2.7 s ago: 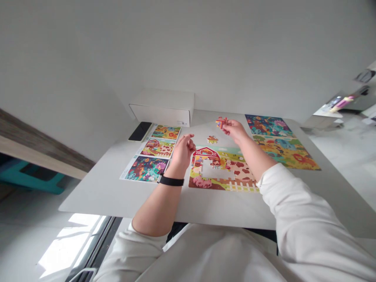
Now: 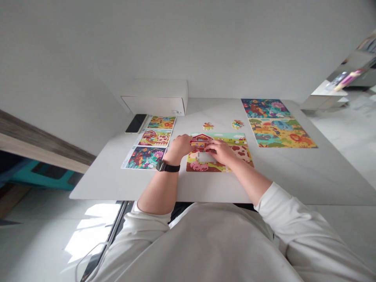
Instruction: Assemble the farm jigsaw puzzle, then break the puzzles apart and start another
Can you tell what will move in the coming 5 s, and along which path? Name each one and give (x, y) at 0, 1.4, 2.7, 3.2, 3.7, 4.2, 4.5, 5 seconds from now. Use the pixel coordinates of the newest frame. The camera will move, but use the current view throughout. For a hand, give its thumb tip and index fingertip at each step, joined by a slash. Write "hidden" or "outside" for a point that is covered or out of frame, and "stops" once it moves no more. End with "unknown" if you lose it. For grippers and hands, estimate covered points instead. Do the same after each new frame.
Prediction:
teal and yellow puzzle piece: (237, 124) (237, 124) (237, 124) (236, 123) (227, 125) (216, 136) (213, 134) (214, 138)
left hand: (198, 147)/(193, 145) (199, 150)/(193, 141) (194, 132)/(195, 134) (195, 134)/(195, 134) (205, 135)/(206, 133) (211, 139)/(209, 136) (207, 139)/(206, 135) (209, 141)/(208, 138)
right hand: (207, 152)/(203, 151) (206, 157)/(203, 156) (238, 125)/(239, 121) (236, 125)/(239, 124) (227, 130)/(229, 131) (219, 140)/(219, 140) (224, 139)/(223, 132) (223, 144)/(216, 139)

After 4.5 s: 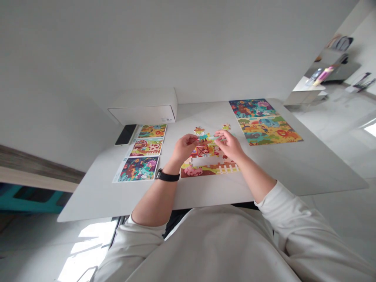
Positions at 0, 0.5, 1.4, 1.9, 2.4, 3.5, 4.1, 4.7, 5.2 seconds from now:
teal and yellow puzzle piece: (204, 138) (205, 141) (206, 157) stops
yellow-green puzzle piece: (227, 127) (227, 127) (227, 127) (227, 127) (227, 127) (227, 127) (227, 127) (224, 126) (211, 141)
left hand: (198, 143)/(198, 140) (201, 145)/(200, 142) (202, 152)/(205, 148) (204, 160)/(208, 156) (207, 164)/(209, 156) (206, 157)/(208, 153) (201, 143)/(204, 146) (200, 143)/(202, 145) (205, 143)/(204, 142)
right hand: (215, 141)/(214, 134) (215, 147)/(207, 142) (215, 163)/(209, 160) (214, 164)/(209, 161) (216, 162)/(209, 161) (211, 157)/(208, 157) (232, 129)/(231, 125) (225, 128)/(229, 126) (215, 139)/(216, 135)

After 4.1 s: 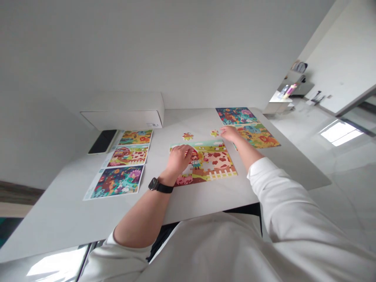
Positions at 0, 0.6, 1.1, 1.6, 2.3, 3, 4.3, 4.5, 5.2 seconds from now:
yellow-green puzzle piece: (215, 133) (213, 133) (202, 148) (200, 151) (204, 158) (203, 161) stops
left hand: (191, 150)/(193, 152) (190, 149)/(192, 152) (195, 150)/(194, 148) (196, 154)/(195, 150) (200, 160)/(201, 161) (196, 157)/(198, 157) (197, 168)/(204, 163) (197, 168)/(203, 165) (200, 170)/(201, 169)
right hand: (220, 135)/(219, 131) (213, 134)/(217, 132) (205, 146)/(206, 141) (205, 150)/(204, 148) (205, 162)/(206, 159) (207, 164)/(208, 161) (210, 164)/(209, 162) stops

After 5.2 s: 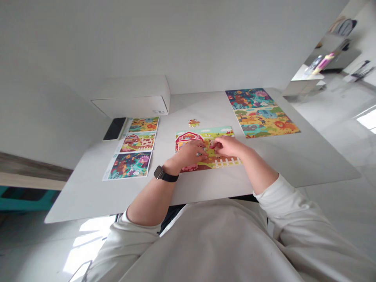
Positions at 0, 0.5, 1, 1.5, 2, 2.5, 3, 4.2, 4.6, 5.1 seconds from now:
red and yellow puzzle piece: (194, 123) (194, 123) (194, 123) (194, 123) (194, 123) (194, 123) (193, 122) (199, 136) stops
left hand: (205, 157)/(206, 157) (206, 159)/(210, 156) (204, 156)/(211, 152) (208, 170)/(213, 150) (209, 166)/(213, 146) (199, 138)/(199, 138) (184, 130)/(183, 127) (197, 143)/(195, 136) (196, 141)/(197, 136) (194, 137)/(194, 138)
right hand: (218, 150)/(213, 149) (219, 154)/(218, 150) (217, 149)/(217, 148) (217, 151)/(217, 149) (214, 145)/(217, 144) (201, 123)/(199, 118) (198, 126)/(195, 121) (203, 135)/(206, 136) (202, 135)/(206, 136) (202, 138)/(203, 136)

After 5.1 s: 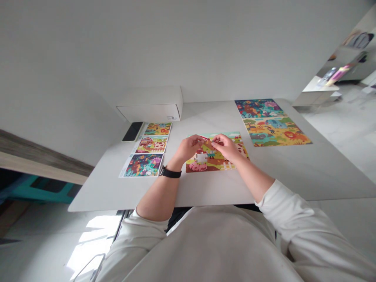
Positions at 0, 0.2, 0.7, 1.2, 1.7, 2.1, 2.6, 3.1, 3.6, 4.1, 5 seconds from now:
red and yellow puzzle piece: (207, 143) (207, 143) (202, 152) (200, 156) (200, 157) (200, 157) (200, 158) (201, 158) (200, 159) (201, 158) hidden
left hand: (204, 142)/(203, 144) (204, 143)/(203, 145) (199, 152)/(197, 153) (199, 154)/(196, 155) (199, 154)/(197, 155) (199, 154)/(198, 153) (198, 156)/(197, 154) (196, 159)/(196, 154) (201, 152)/(195, 151) (202, 148)/(196, 148) (191, 166)/(194, 157)
right hand: (211, 144)/(212, 142) (210, 145)/(212, 143) (207, 154)/(206, 150) (207, 157)/(205, 154) (207, 156)/(204, 154) (207, 156)/(204, 154) (206, 159)/(204, 154) (207, 160)/(204, 156) (207, 160)/(206, 160) (208, 163)/(203, 164) (239, 166)/(232, 160)

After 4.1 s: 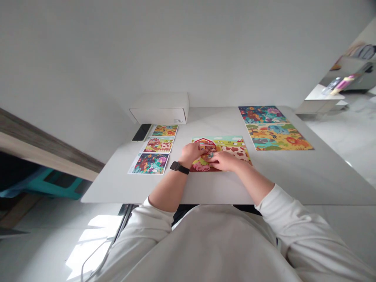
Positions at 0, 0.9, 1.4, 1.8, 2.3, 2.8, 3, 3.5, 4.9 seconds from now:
farm jigsaw puzzle: (220, 153) (218, 153) (219, 128) (221, 124) stops
left hand: (206, 150)/(200, 150) (195, 167)/(198, 158) (203, 140)/(203, 136) (204, 134)/(205, 130) (204, 136)/(206, 130) (206, 134)/(206, 129) (205, 131)/(205, 128) (213, 138)/(211, 138) (214, 148)/(213, 150)
right hand: (211, 165)/(206, 165) (241, 169)/(235, 162) (240, 139)/(233, 135) (240, 134)/(235, 132) (242, 134)/(236, 132) (248, 116)/(248, 116) (235, 117)/(235, 118) (231, 136)/(230, 136) (218, 152)/(215, 153)

